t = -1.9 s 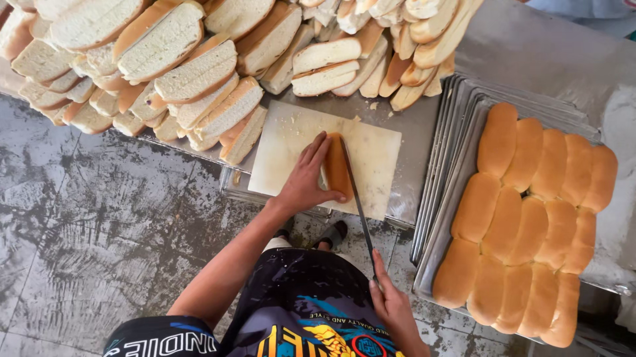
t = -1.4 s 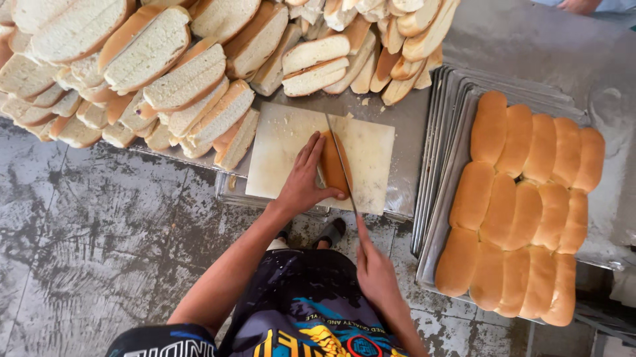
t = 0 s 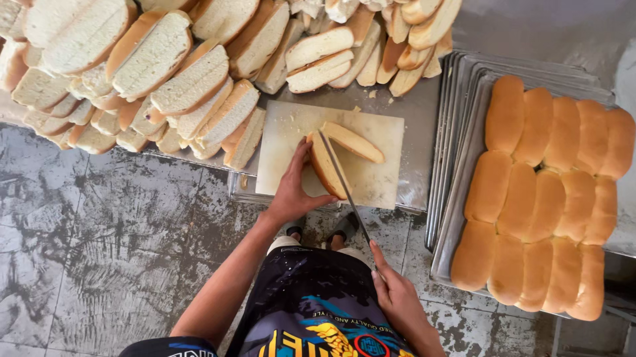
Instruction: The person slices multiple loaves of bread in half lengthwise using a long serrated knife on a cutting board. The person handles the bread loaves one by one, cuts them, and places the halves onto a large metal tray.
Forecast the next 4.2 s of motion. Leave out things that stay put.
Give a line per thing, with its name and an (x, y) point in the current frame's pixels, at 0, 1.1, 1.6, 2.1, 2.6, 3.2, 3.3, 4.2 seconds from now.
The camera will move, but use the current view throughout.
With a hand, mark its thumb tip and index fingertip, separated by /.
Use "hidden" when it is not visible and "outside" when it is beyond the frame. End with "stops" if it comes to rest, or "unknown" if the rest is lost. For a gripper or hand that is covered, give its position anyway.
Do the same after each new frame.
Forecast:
long serrated knife: (350, 198) (362, 213) (459, 177) (436, 173) (634, 204) (557, 163) (549, 163) outside
metal baking tray: (527, 198) (527, 198) (527, 198) (527, 198) (527, 198) (502, 169) (497, 170) (534, 186)
slab of joined bread rolls: (545, 178) (545, 178) (545, 178) (545, 178) (545, 178) (513, 156) (509, 158) (555, 158)
bread roll: (329, 166) (341, 161) (368, 79) outside hidden hidden hidden hidden
bread roll: (588, 283) (588, 283) hidden hidden hidden (586, 257) (583, 257) outside
bread roll: (562, 276) (562, 276) hidden hidden hidden (543, 250) (541, 250) (578, 248)
bread roll: (535, 275) (535, 275) hidden hidden hidden (511, 246) (509, 246) (526, 241)
bread roll: (506, 268) (506, 268) (506, 268) (506, 268) (506, 268) (465, 238) (463, 238) (478, 231)
bread roll: (473, 256) (473, 256) (473, 256) (473, 256) (473, 256) (437, 229) (435, 229) (443, 219)
left hand: (334, 199)/(308, 140) (331, 189)/(341, 137) (349, 104)/(347, 64) outside (393, 152)/(400, 130) (435, 200)/(410, 171) (430, 191)/(404, 169) (448, 163)/(431, 156)
right hand: (372, 273)/(374, 239) (391, 291)/(391, 260) (433, 246)/(453, 226) (405, 230)/(427, 209) (556, 248)/(564, 246) (553, 227)/(556, 218) (550, 227)/(555, 218) outside

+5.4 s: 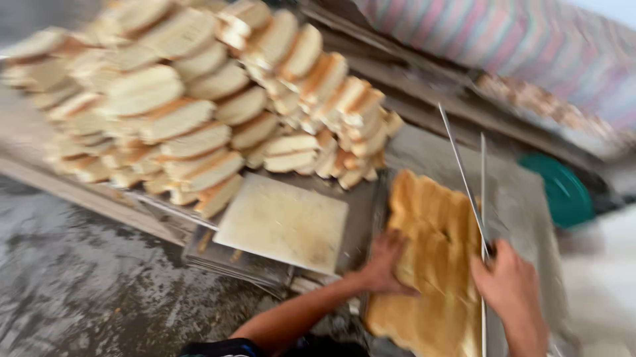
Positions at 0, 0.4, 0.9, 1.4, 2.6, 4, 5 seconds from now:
long serrated knife: (467, 188) outside (567, 314) (486, 265) outside outside hidden
metal baking tray: (484, 248) (575, 288) (497, 314) (424, 273) (475, 272) stops
slab of joined bread rolls: (432, 248) (434, 245) (425, 249) (439, 252) (434, 241) (532, 253) (459, 255)
bread roll: hidden (379, 296) (357, 300) (371, 305) (372, 297) (485, 297) (390, 301)
bread roll: hidden (405, 303) (384, 311) (398, 313) (398, 305) (507, 301) (417, 310)
bread roll: hidden (428, 313) (409, 321) (424, 324) (422, 316) (530, 300) (443, 319)
bread roll: hidden (448, 323) (432, 332) (448, 334) (445, 325) hidden (463, 321)
bread roll: hidden (477, 328) (468, 337) (486, 338) (481, 328) hidden hidden
left hand: (418, 297)/(409, 236) (402, 282)/(382, 229) (390, 273)/(370, 230) (399, 282)/(381, 235) (398, 275)/(383, 229) outside (413, 247)/(379, 220)
right hand: (479, 262)/(495, 251) (625, 303)/outside outside/(590, 350) (493, 319)/(502, 301) (574, 349)/(556, 331) outside unknown

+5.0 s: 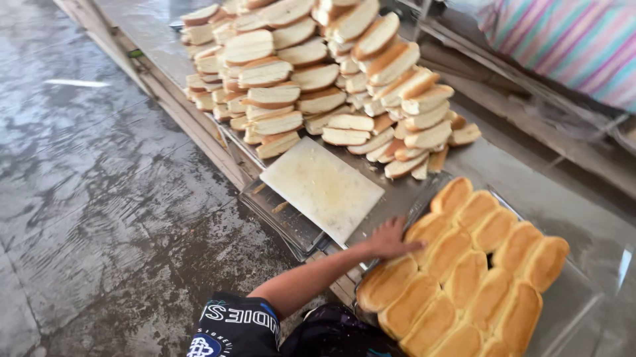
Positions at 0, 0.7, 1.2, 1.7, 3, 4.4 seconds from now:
long serrated knife: hidden (531, 334) (449, 322) hidden (355, 239) (309, 226)
metal baking tray: (477, 288) (469, 273) (464, 278) stops
bread roll: (386, 285) (385, 275) (383, 276) (428, 265) (257, 170) (259, 173)
bread roll: (409, 305) (409, 294) (403, 295) (457, 282) (278, 180) (282, 179)
bread roll: (433, 325) (431, 316) (425, 317) (484, 298) (298, 182) (302, 184)
bread roll: (460, 344) (449, 342) (442, 341) (514, 315) (313, 177) (304, 162)
bread roll: hidden outside outside (552, 324) (331, 183) (324, 171)
left hand: (430, 244)/(408, 209) (425, 256)/(413, 216) (358, 294)/(413, 262) (442, 277)/(427, 262) (280, 189)/(267, 157) (300, 204)/(302, 167)

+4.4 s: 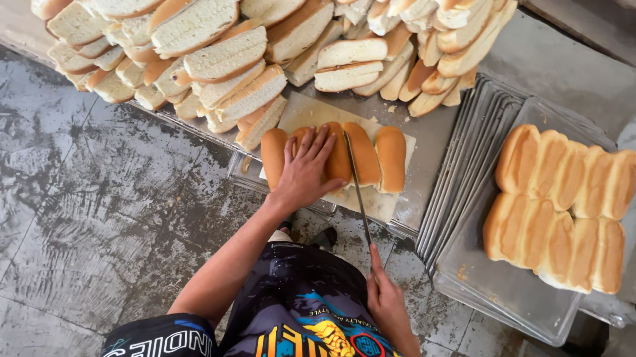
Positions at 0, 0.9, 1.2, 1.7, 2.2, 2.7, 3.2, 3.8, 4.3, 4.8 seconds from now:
long serrated knife: (360, 203) (346, 190) (347, 191) (349, 209) (394, 181) (353, 182) (360, 198) (365, 201) (351, 167) (358, 185)
bread roll: (275, 157) (286, 159) (292, 160) (295, 163) (323, 163) (333, 162) (334, 163) (344, 163) stops
bread roll: (306, 154) (322, 166) (321, 163) (322, 166) (352, 156) (390, 140) stops
bread roll: (336, 155) (351, 160) (351, 160) (351, 160) (409, 143) (415, 142) stops
bread roll: (363, 154) (363, 154) (363, 154) (363, 154) (433, 146) stops
bread roll: (391, 159) (391, 159) (391, 159) (391, 159) (460, 145) stops
left hand: (345, 183)/(331, 132) (324, 207)/(317, 137) (327, 208)/(318, 138) (329, 205)/(316, 139) (332, 178)/(311, 131) (343, 179)/(322, 132) (346, 179)/(323, 133) (347, 198)/(335, 138) stops
right hand: (366, 268)/(374, 236) (355, 271)/(364, 241) (349, 259)/(357, 227) (352, 261)/(358, 231) (385, 246)/(396, 217) (365, 255)/(370, 222) (372, 262)/(378, 234) (374, 275)/(382, 244) (361, 235)/(366, 203) (365, 250)/(370, 218)

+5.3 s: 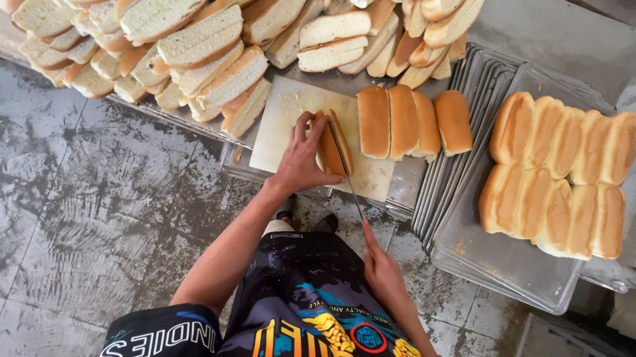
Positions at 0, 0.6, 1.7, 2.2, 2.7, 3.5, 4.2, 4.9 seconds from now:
long serrated knife: (350, 183) (312, 132) (406, 198) (422, 185) (439, 171) (389, 181) (364, 180) (355, 149)
bread roll: (333, 146) (317, 151) (335, 142) (324, 43) hidden hidden hidden hidden
bread roll: (374, 122) (374, 122) (374, 122) (374, 122) (374, 122) (364, 148) (351, 148) (359, 146)
left hand: (340, 181)/(323, 113) (323, 186)/(299, 124) (314, 142)/(342, 125) (304, 78)/(295, 29) outside (364, 153)/(336, 116) (360, 177)/(340, 116) (363, 178)/(346, 112)
right hand: (364, 251)/(368, 220) (333, 206)/(335, 173) (411, 270)/(421, 248) unknown

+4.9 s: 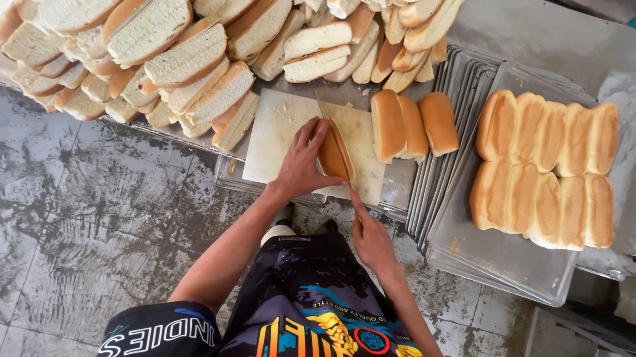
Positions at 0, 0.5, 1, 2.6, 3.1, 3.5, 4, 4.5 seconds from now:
long serrated knife: (338, 154) (332, 184) (337, 202) (445, 152) (424, 167) (362, 179) (345, 149) (354, 174)
bread roll: (336, 152) (319, 163) (319, 170) hidden hidden hidden hidden hidden
bread roll: (388, 126) (388, 126) (388, 126) (388, 126) (399, 121) (340, 143) stops
left hand: (345, 183)/(325, 119) (324, 193)/(299, 135) (327, 201)/(325, 146) outside (400, 124)/(383, 90) (338, 153)/(315, 106) (349, 174)/(326, 114) (350, 175)/(326, 113)
right hand: (356, 225)/(357, 193) (356, 258)/(358, 226) (352, 257)/(351, 225) (398, 239)/(423, 218) (398, 242)/(419, 219) (377, 257)/(384, 225) (358, 218)/(363, 185) (365, 237)/(370, 205)

